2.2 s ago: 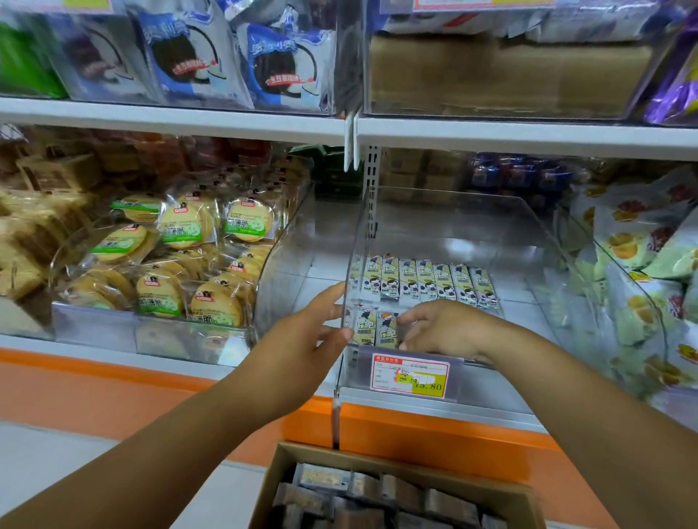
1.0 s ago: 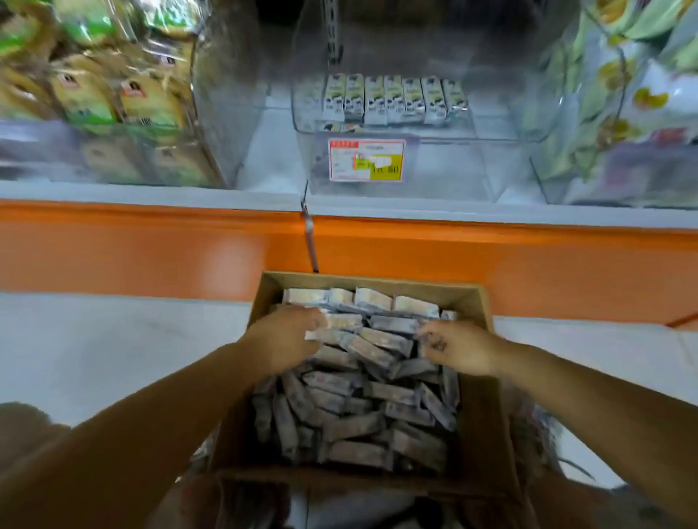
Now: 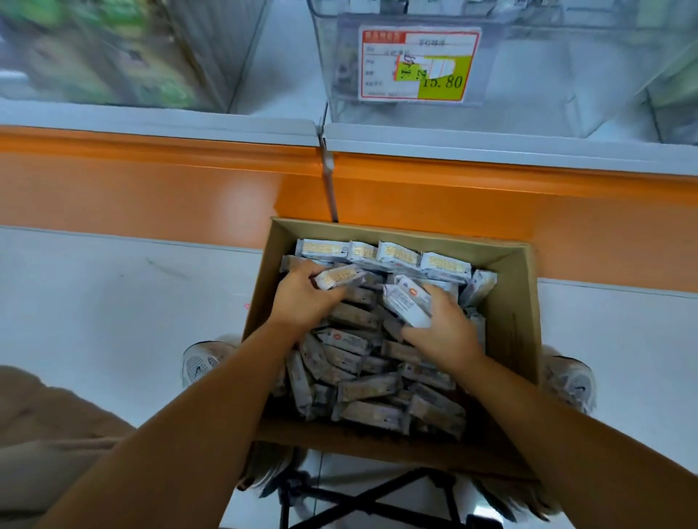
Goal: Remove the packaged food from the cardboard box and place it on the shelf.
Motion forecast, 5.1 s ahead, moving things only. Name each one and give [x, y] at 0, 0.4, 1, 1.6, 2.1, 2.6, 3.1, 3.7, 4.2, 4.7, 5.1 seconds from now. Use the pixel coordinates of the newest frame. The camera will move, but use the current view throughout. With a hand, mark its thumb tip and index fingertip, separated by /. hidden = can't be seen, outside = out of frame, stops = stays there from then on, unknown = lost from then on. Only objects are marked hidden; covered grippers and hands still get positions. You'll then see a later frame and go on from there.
white cartoon snack packet: [414, 292] [416, 251] [504, 78] outside outside [431, 21] [424, 20] stops
white cartoon snack packet: [402, 308] [394, 261] [376, 127] [369, 34] outside outside outside outside [482, 23] [456, 21] [457, 21]
white cartoon snack packet: [339, 277] [373, 237] [321, 103] [305, 22] outside outside outside outside outside outside outside
left hand: [345, 286]/[330, 280] [408, 254]/[398, 232] [403, 86]/[398, 57] [402, 28]/outside outside outside outside outside outside outside outside
right hand: [399, 324]/[423, 280] [394, 278]/[408, 245] [457, 136]/[478, 78] [428, 67]/outside outside [409, 61]/[452, 73] outside outside [479, 46]/[485, 14] [484, 13]/[457, 11] [386, 4]/outside

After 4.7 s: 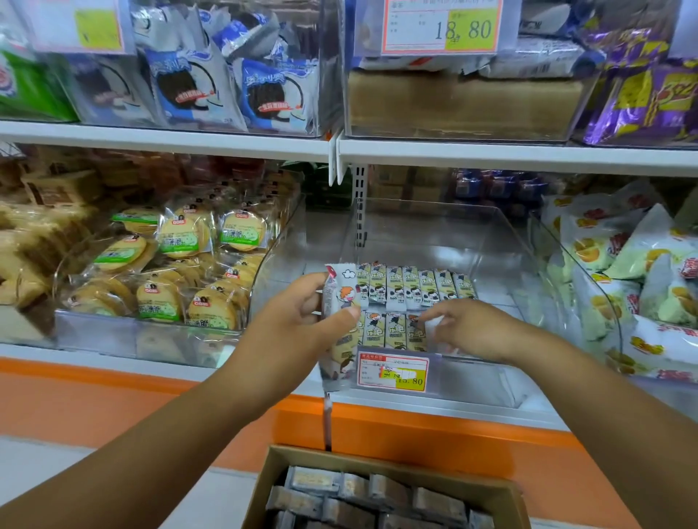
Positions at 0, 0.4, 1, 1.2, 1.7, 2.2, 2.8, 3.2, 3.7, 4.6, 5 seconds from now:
white cartoon snack packet: [341, 319] [377, 330] [447, 329] [435, 335] stops
white cartoon snack packet: [389, 492] [389, 492] [389, 492] [389, 492] [389, 492] [389, 492] [400, 514] outside outside [491, 297] [467, 324]
white cartoon snack packet: hidden hidden hidden hidden [358, 493] [358, 493] [381, 505] [391, 528] outside [342, 359] [318, 334]
white cartoon snack packet: hidden hidden hidden hidden hidden hidden [357, 496] [366, 514] [354, 468] [316, 322] [295, 304]
left hand: [360, 305]/[361, 290] [386, 311]/[390, 292] [341, 325]/[335, 282] [344, 325]/[355, 284] [338, 403]/[317, 439] [340, 516]/[327, 470] [365, 503]/[357, 479] [379, 495]/[372, 474] [404, 481]/[393, 456] [366, 321]/[348, 287] [338, 309]/[323, 279]
right hand: [432, 326]/[416, 319] [376, 375]/[385, 333] [451, 346]/[459, 339] [449, 353]/[453, 350] [457, 353]/[435, 338] outside/[437, 487] [390, 526]/[395, 482] [381, 519]/[391, 506] outside/[387, 470] [481, 311]/[477, 280] [461, 331]/[483, 339]

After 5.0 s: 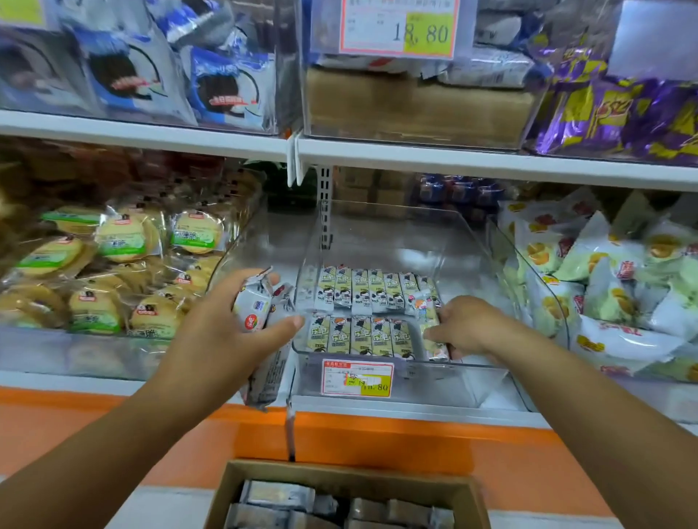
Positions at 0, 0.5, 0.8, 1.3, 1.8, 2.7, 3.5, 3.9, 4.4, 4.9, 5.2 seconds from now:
white cartoon snack packet: [430, 327] [421, 340] hidden hidden hidden [421, 344] stops
white cartoon snack packet: [275, 344] [273, 346] [319, 340] [376, 345] [391, 351] [454, 339] [448, 344] stops
white cartoon snack packet: [252, 311] [252, 312] [275, 303] [305, 329] [324, 327] [275, 310] [293, 277] [370, 328] [364, 315] [360, 274] [328, 279]
left hand: [298, 315]/[283, 284] [299, 312]/[284, 281] [338, 300]/[315, 268] [364, 313]/[365, 296] [386, 326]/[374, 301] [303, 319]/[301, 301] [307, 293]/[323, 275] [368, 316]/[376, 297] [353, 305]/[345, 284] [306, 308]/[297, 264] [305, 308]/[306, 267]
right hand: [424, 333]/[445, 341] [428, 333]/[437, 319] [356, 363]/[362, 328] [382, 383]/[380, 340] [375, 363]/[377, 317] [461, 329]/[445, 312] [423, 292]/[407, 284] [373, 386]/[392, 337] [381, 376]/[378, 322] [359, 285]/[367, 271] [327, 278]/[331, 283]

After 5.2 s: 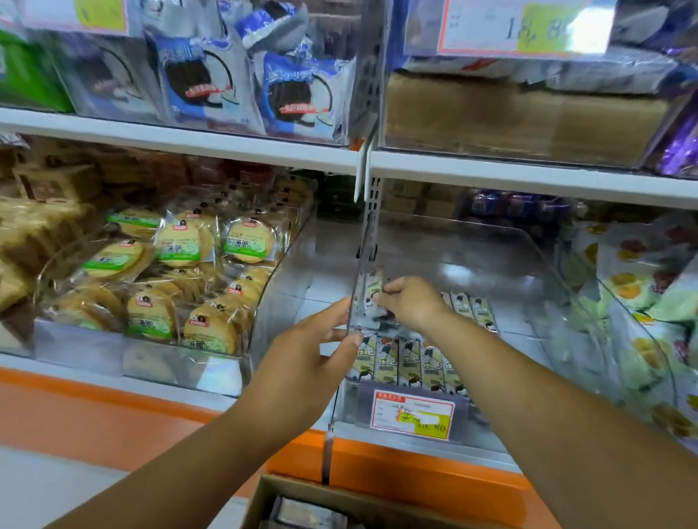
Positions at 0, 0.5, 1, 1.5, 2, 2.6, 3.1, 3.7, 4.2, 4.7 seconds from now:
white cartoon snack packet: hidden hidden hidden outside outside outside outside [455, 351] [409, 297] [395, 294]
white cartoon snack packet: hidden hidden hidden hidden outside outside outside [322, 374] [331, 338] [336, 343]
white cartoon snack packet: hidden hidden outside outside outside outside outside [292, 330] [309, 306] [305, 303]
left hand: [358, 331]/[364, 287] [330, 396]/[322, 361] outside outside outside outside outside/[387, 513] [369, 348]/[327, 302] [360, 323]/[331, 299] [362, 309]/[345, 287]
right hand: [375, 295]/[379, 300] [418, 314]/[402, 292] outside outside outside outside outside [462, 392]/[465, 346] [409, 298]/[424, 308] [427, 287]/[412, 274]

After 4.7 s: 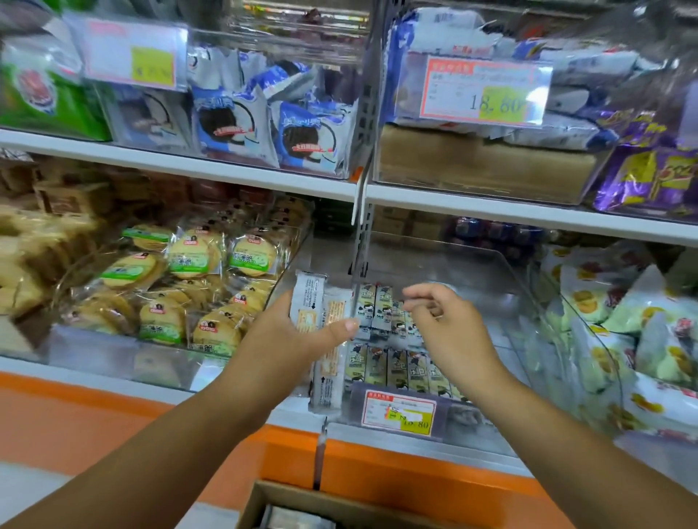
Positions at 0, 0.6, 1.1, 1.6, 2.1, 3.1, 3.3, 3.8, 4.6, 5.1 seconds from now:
white cartoon snack packet: [333, 347] [412, 379] [390, 372] [428, 323] [400, 314] hidden hidden [401, 312] stops
white cartoon snack packet: [306, 311] [337, 344] [319, 337] [320, 316] [324, 320] [389, 342] [391, 346] [415, 352] [442, 314] [418, 315]
left hand: [356, 317]/[342, 298] [393, 353]/[383, 334] [366, 350]/[364, 321] [354, 333]/[336, 328] [354, 333]/[335, 341] [379, 308]/[368, 268] [378, 313]/[378, 287] [395, 364]/[407, 347] [353, 334]/[356, 302] [349, 335]/[358, 304]
right hand: [413, 300]/[400, 289] [397, 417]/[415, 373] [397, 421]/[404, 360] [433, 321]/[433, 315] [413, 329]/[401, 307] [405, 376]/[409, 352] [400, 377]/[407, 353] [424, 340]/[430, 298] [437, 323]/[440, 304] [407, 324]/[417, 305]

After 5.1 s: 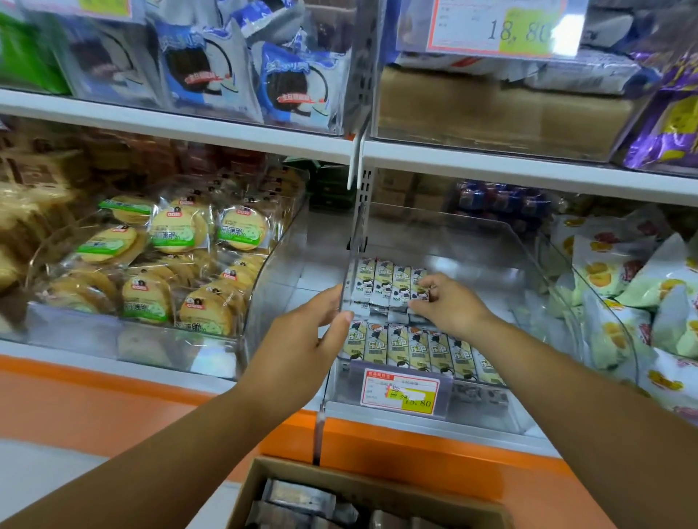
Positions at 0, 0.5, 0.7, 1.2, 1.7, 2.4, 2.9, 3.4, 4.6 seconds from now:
white cartoon snack packet: hidden hidden hidden hidden outside outside outside outside [377, 352]
white cartoon snack packet: hidden hidden hidden hidden outside outside outside [370, 527] [404, 353]
white cartoon snack packet: hidden hidden hidden hidden outside outside outside outside [481, 378]
left hand: [347, 311]/[356, 278] [347, 312]/[350, 282] [322, 343]/[332, 343] outside outside outside outside outside/[382, 504] [455, 358]/[428, 337]
right hand: [408, 299]/[419, 280] [406, 304]/[420, 281] [428, 276]/[435, 256] outside outside outside outside outside [482, 363]/[444, 347]

